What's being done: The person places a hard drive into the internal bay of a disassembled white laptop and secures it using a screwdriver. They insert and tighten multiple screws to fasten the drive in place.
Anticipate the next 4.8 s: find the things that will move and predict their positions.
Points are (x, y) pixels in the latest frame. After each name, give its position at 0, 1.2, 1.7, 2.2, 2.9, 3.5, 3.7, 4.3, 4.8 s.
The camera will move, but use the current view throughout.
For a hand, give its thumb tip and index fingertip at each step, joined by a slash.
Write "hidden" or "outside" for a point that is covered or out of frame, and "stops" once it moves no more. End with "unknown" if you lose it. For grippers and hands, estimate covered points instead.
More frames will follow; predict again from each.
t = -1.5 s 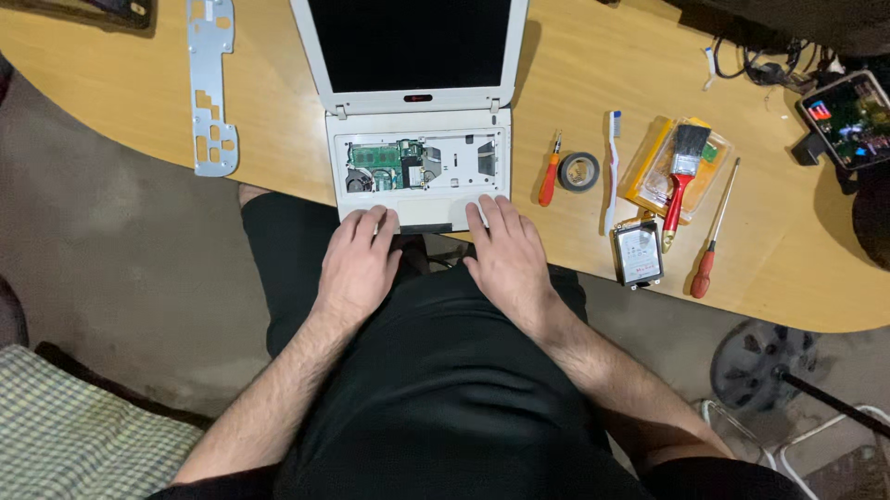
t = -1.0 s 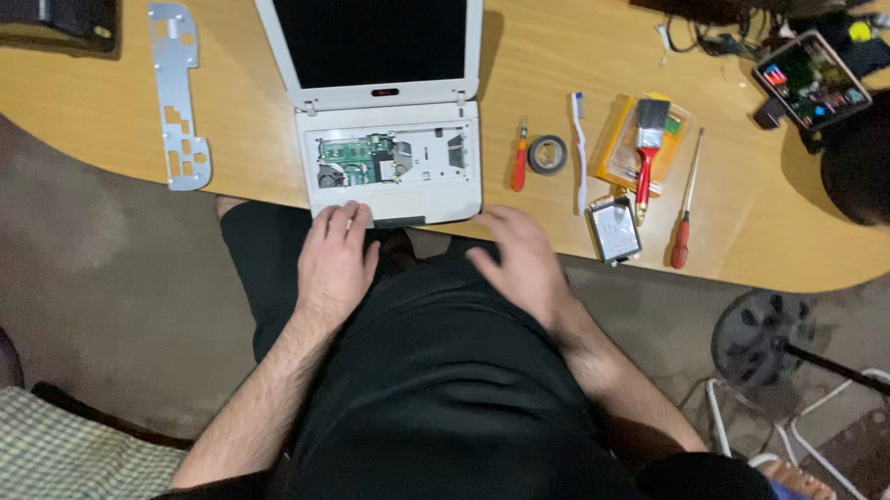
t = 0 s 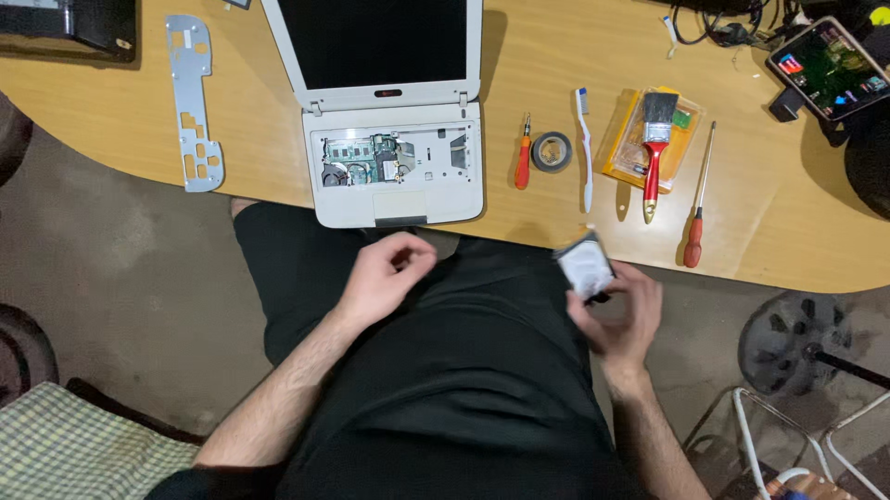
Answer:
2.5-inch hard drive: (587, 268) (477, 225) (435, 171) (424, 167) (427, 165) (420, 161) (413, 159) (408, 156) (399, 157)
left hand: (431, 261)/(434, 251) (414, 231)/(401, 189) (414, 223)/(387, 186) (406, 203)/(393, 183) (402, 199)/(390, 182) (403, 204)/(391, 182) (402, 203)/(390, 181) (410, 195)/(391, 157) (410, 194)/(391, 157)
right hand: (573, 290)/(606, 296) (474, 250)/(489, 189) (450, 200)/(440, 155) (438, 192)/(425, 161) (464, 188)/(489, 182) (466, 170)/(463, 150) (432, 176)/(417, 150) (420, 177)/(402, 154) (518, 178)/(531, 158)

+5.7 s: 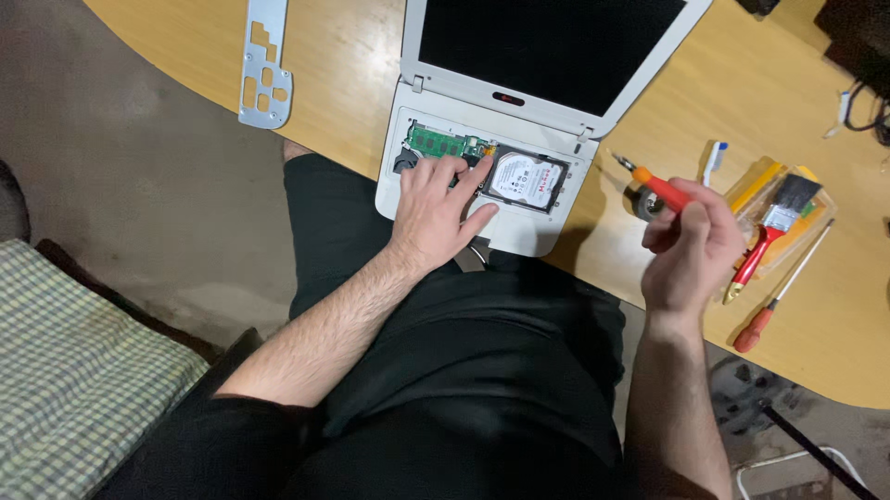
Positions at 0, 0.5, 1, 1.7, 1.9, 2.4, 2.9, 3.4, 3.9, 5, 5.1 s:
short orange-red screwdriver: (659, 187) (553, 139) (534, 140) (536, 146) (534, 145) (537, 145) (534, 145) stops
right hand: (694, 205)/(672, 188) (526, 150)/(564, 138) (508, 149)/(545, 141) (507, 150)/(544, 143) (507, 150)/(544, 144) (509, 148)/(546, 145) (509, 149)/(542, 145) (509, 150)/(542, 152) (502, 151)/(535, 151) (505, 152)/(541, 154) (507, 152)/(542, 154)

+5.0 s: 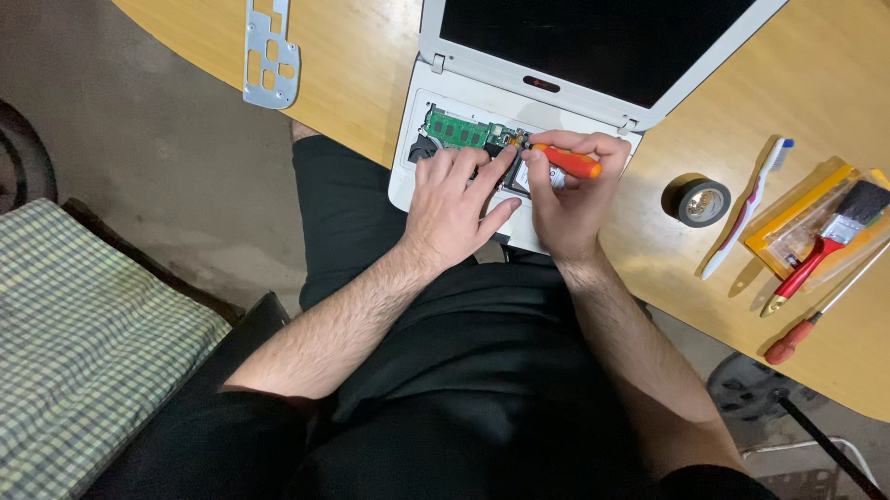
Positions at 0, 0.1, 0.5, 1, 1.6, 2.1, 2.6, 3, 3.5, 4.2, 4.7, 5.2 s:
short orange-red screwdriver: (563, 158) (565, 159) (557, 157) (560, 157) (559, 155) (578, 157) (624, 198) (593, 274) (594, 291) (637, 252) (669, 259) (737, 272)
left hand: (513, 199)/(514, 150) (512, 198)/(514, 150) (512, 198)/(514, 149) (513, 197)/(513, 147) (512, 194)/(502, 142) (532, 205)/(505, 140) (492, 199)/(487, 182) (539, 270)/(548, 267) (537, 275)/(537, 268) (548, 258)/(556, 230) (561, 261)/(594, 209) (573, 263)/(592, 211)
right hand: (535, 147)/(576, 152) (537, 147)/(577, 152) (529, 145)/(565, 150) (534, 143)/(572, 147) (532, 144)/(570, 146) (556, 141)/(595, 146) (634, 183)/(651, 188) (575, 272)/(596, 264) (567, 284)/(585, 280) (637, 245)/(615, 249) (663, 254)/(649, 249) (710, 253)/(738, 263)

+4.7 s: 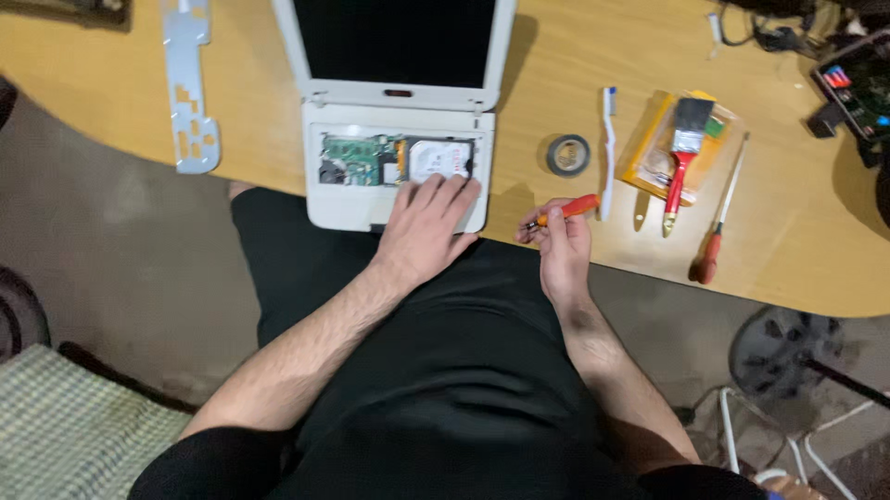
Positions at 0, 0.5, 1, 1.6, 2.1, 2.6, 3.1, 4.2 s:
short orange-red screwdriver: (563, 211) (613, 200) (612, 199) (607, 178) (610, 176) (613, 168) (615, 168) (621, 180)
left hand: (473, 237)/(477, 181) (481, 234)/(476, 183) (483, 231)/(475, 184) (484, 230)/(474, 184) (484, 231)/(475, 184) (480, 231)/(473, 185) (481, 228)/(474, 185) (571, 173)/(573, 166)
right hand: (556, 208)/(546, 209) (587, 192)/(610, 192) (591, 189)/(611, 191) (585, 169)/(612, 170) (589, 167)/(614, 169) (591, 161)/(619, 160) (595, 163)/(623, 162) (599, 173)/(626, 175)

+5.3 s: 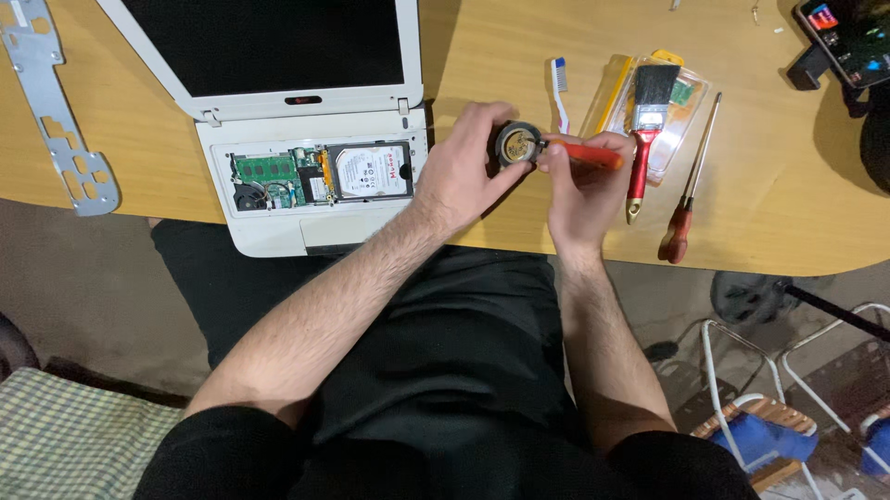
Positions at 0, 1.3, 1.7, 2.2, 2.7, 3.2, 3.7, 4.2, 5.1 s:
short orange-red screwdriver: (580, 151) (489, 364) (451, 426) (455, 423) (467, 413) (472, 404) (473, 399) (455, 365) (459, 160)
tiny metal screw: hidden (389, 346) (354, 384) (356, 371) (368, 355) (381, 355) (379, 358) (383, 337) (410, 159)
left hand: (524, 166)/(510, 109) (354, 356)/(370, 345) (338, 399)/(351, 378) (351, 390)/(359, 370) (356, 357)/(378, 348) (379, 358)/(390, 350) (378, 363)/(387, 352) (389, 334)/(384, 336) (432, 214)/(409, 165)
right hand: (556, 142)/(589, 147) (451, 381)/(505, 347) (411, 427)/(461, 423) (403, 418)/(469, 428) (424, 403)/(485, 403) (426, 393)/(487, 398) (431, 394)/(488, 390) (418, 371)/(462, 357) (432, 154)/(464, 148)

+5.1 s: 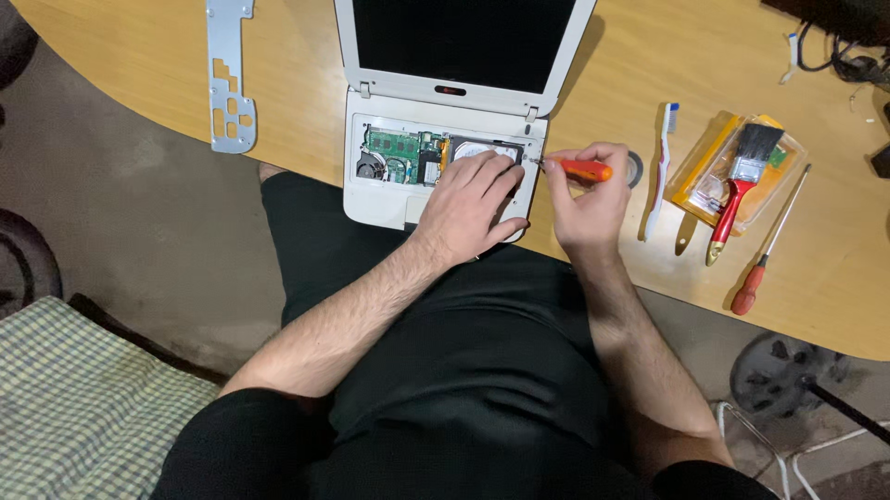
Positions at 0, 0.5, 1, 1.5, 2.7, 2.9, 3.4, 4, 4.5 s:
short orange-red screwdriver: (576, 168) (567, 164) (566, 163) (567, 165) (561, 162) (556, 154) (547, 154) (544, 151) (538, 155)
right hand: (551, 159)/(584, 159) (546, 156)/(574, 154) (541, 156)/(569, 153) (543, 157)/(571, 154) (538, 165)/(569, 149) (536, 162)/(556, 147) (545, 161)/(541, 153) (540, 147)/(575, 160) (544, 149)/(566, 141)

